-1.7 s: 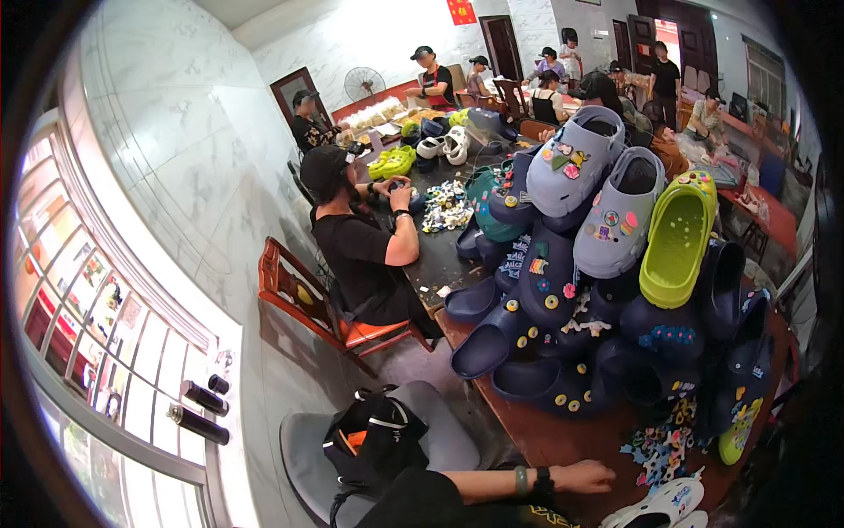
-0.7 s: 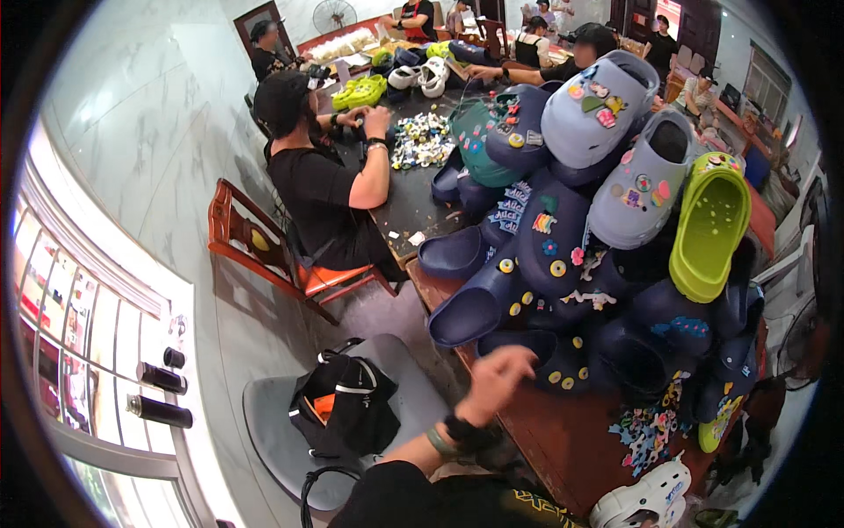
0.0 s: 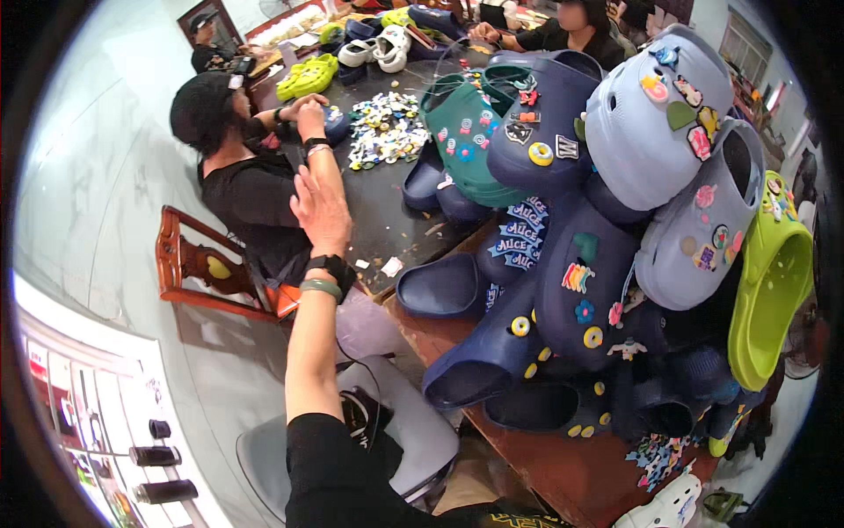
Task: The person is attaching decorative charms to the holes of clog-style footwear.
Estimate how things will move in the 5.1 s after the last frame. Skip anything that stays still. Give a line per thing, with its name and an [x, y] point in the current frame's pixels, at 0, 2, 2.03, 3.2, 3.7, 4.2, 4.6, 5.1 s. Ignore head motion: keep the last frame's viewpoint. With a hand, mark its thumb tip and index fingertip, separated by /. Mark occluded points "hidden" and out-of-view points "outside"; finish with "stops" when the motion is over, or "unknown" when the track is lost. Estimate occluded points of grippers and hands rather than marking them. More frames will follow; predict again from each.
pair of white clogs: [663, 507] [752, 451] [753, 441] [753, 326] [752, 316] [777, 369] stops
left hand: [337, 198]/[313, 174] [554, 511]/[542, 505] [560, 509]/[543, 506] [580, 495]/[561, 502] [583, 496]/[562, 503] [580, 492]/[562, 493] [590, 488]/[581, 477] [570, 447]/[566, 438]
right hand: [659, 457]/[664, 456] [757, 458]/[758, 450] [760, 445]/[759, 441] [750, 350]/[754, 337] [753, 337]/[755, 318] [768, 405]/[766, 380] unknown

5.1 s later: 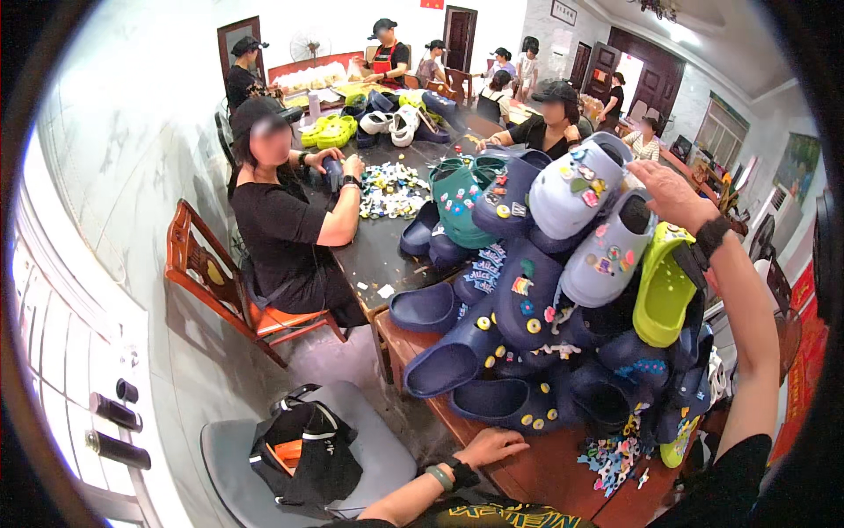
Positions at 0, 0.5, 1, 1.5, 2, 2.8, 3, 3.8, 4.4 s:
light blue clog (right shoe): [578, 185] [590, 197] [598, 133] [750, 362] [655, 520] [602, 521] [598, 522] [587, 515] [584, 518]
light blue clog (left shoe): [608, 251] [609, 258] [612, 214] [692, 444] outside [574, 488] [562, 483] [541, 472] [558, 478]
left hand: [525, 446]/[521, 443] [526, 446]/[522, 443] [518, 445]/[514, 443] [513, 444]/[509, 444] [539, 497]/[540, 490] [573, 508]/[590, 458] [566, 500]/[580, 453] [548, 495]/[557, 459] [572, 507]/[600, 467]
right hand: [651, 202]/[635, 166] [642, 194]/[630, 185] [705, 148]/[694, 122] unknown

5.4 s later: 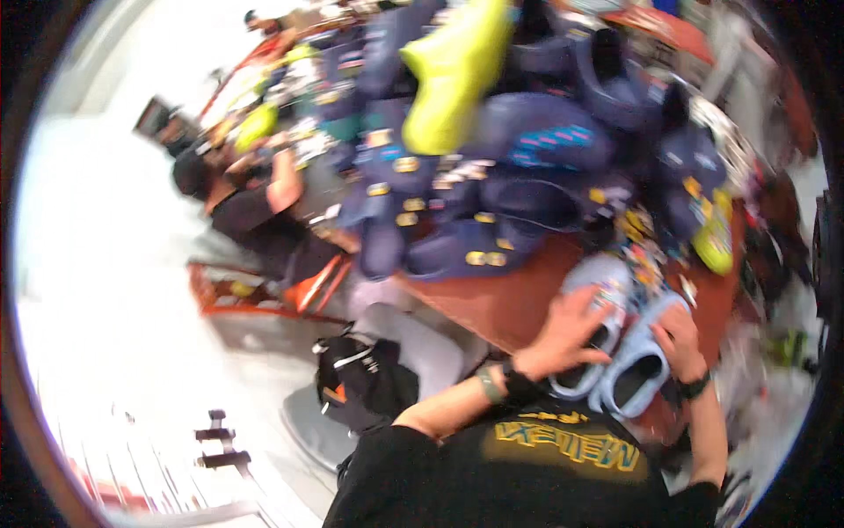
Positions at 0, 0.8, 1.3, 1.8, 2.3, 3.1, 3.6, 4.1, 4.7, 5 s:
left hand: [602, 361]/[611, 306] [603, 354]/[612, 298] [585, 357]/[599, 305] [583, 360]/[599, 305] [597, 366]/[606, 307] [597, 364]/[607, 309] stops
right hand: [652, 330]/[660, 331] [652, 309]/[668, 321] [637, 293]/[639, 284] [664, 333]/[663, 305] [663, 323]/[666, 318] [665, 301]/[673, 307] [665, 341]/[659, 323] [657, 337]/[669, 335] [655, 322]/[670, 337] [653, 309]/[663, 292]

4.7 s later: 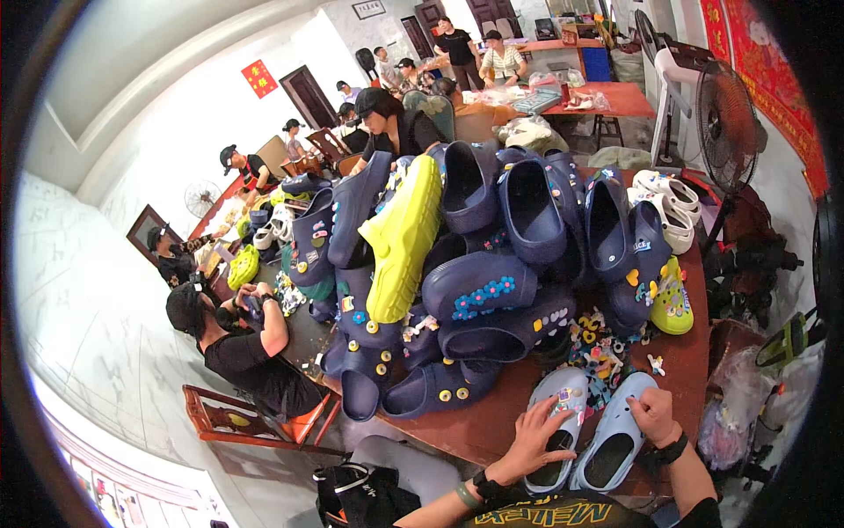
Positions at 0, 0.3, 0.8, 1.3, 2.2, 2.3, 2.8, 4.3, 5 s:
light blue clog (right shoe): [616, 432] [611, 432] [630, 420] [628, 422] [630, 420] [630, 418] [624, 425] [621, 433] [618, 428]
left hand: [573, 454]/[571, 410] [573, 452]/[569, 408] [578, 452]/[574, 404] [580, 451]/[575, 403] [582, 449]/[578, 399] [580, 449]/[574, 399] [581, 453]/[575, 405] [576, 455]/[572, 407] [556, 458]/[551, 410]
right hand: [628, 403]/[645, 410] [624, 392]/[629, 375] [655, 385]/[657, 366] [654, 396]/[655, 396] [650, 384]/[655, 390] [649, 380]/[650, 385] [647, 389]/[652, 393] [645, 399]/[651, 402] [623, 404]/[639, 408]

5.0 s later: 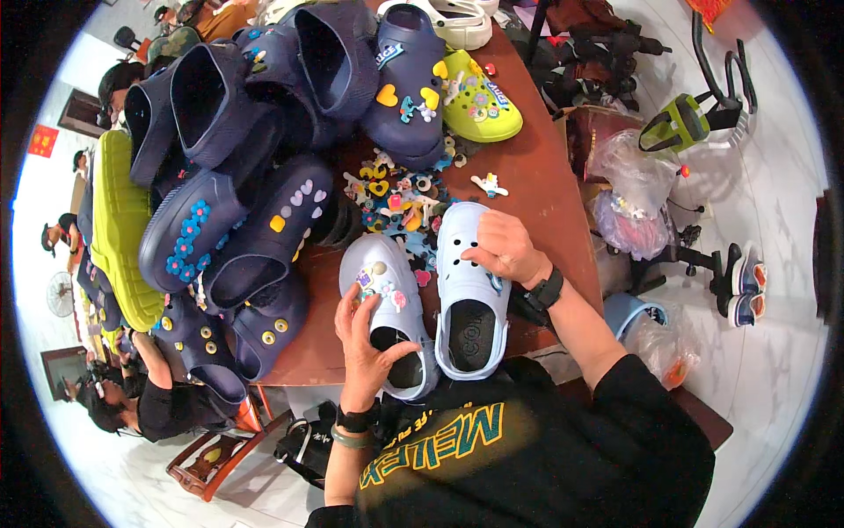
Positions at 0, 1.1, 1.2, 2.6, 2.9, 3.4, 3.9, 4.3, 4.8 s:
light blue clog (right shoe): [472, 288] [473, 285] [472, 281] [468, 287] [469, 290] [479, 275] [477, 272] [481, 277] [460, 283]
right hand: [462, 256]/[488, 252] [495, 230]/[486, 202] [491, 230]/[484, 207] [486, 228]/[507, 243] [485, 231]/[511, 243] [477, 245]/[490, 202] [501, 221]/[490, 193] [504, 219]/[492, 200] [485, 222]/[476, 201]

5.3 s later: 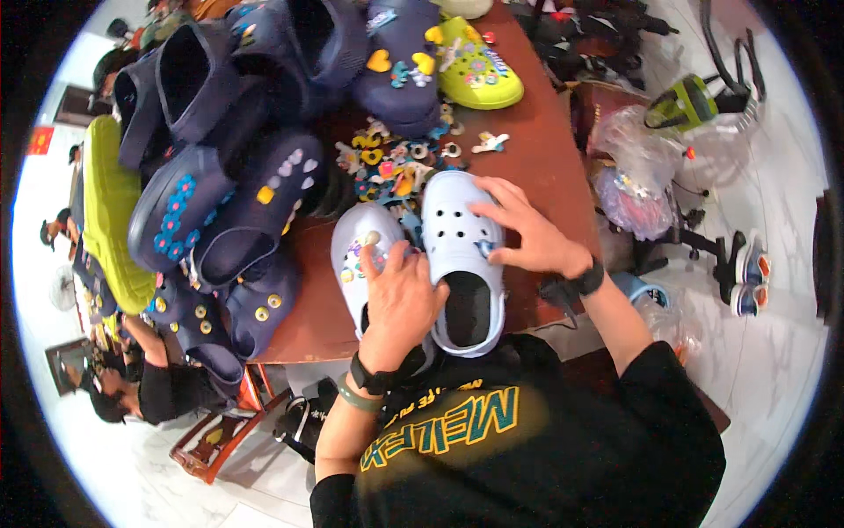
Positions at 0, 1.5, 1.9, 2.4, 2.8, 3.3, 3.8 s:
light blue clog (left shoe): [376, 277] [387, 280] [415, 294] [411, 290] [409, 289] [406, 284] [401, 277]
left hand: [442, 285]/[426, 265] [391, 274]/[357, 251] [407, 251]/[376, 234] [402, 247]/[381, 234] [398, 247]/[380, 239] [396, 253]/[384, 246] [390, 263]/[384, 255]
right hand: [490, 250]/[476, 207] [385, 240]/[369, 231] [385, 248]/[382, 234] [387, 245]/[389, 236] [382, 246]/[390, 234] [371, 250]/[384, 240] [369, 183]/[380, 169]

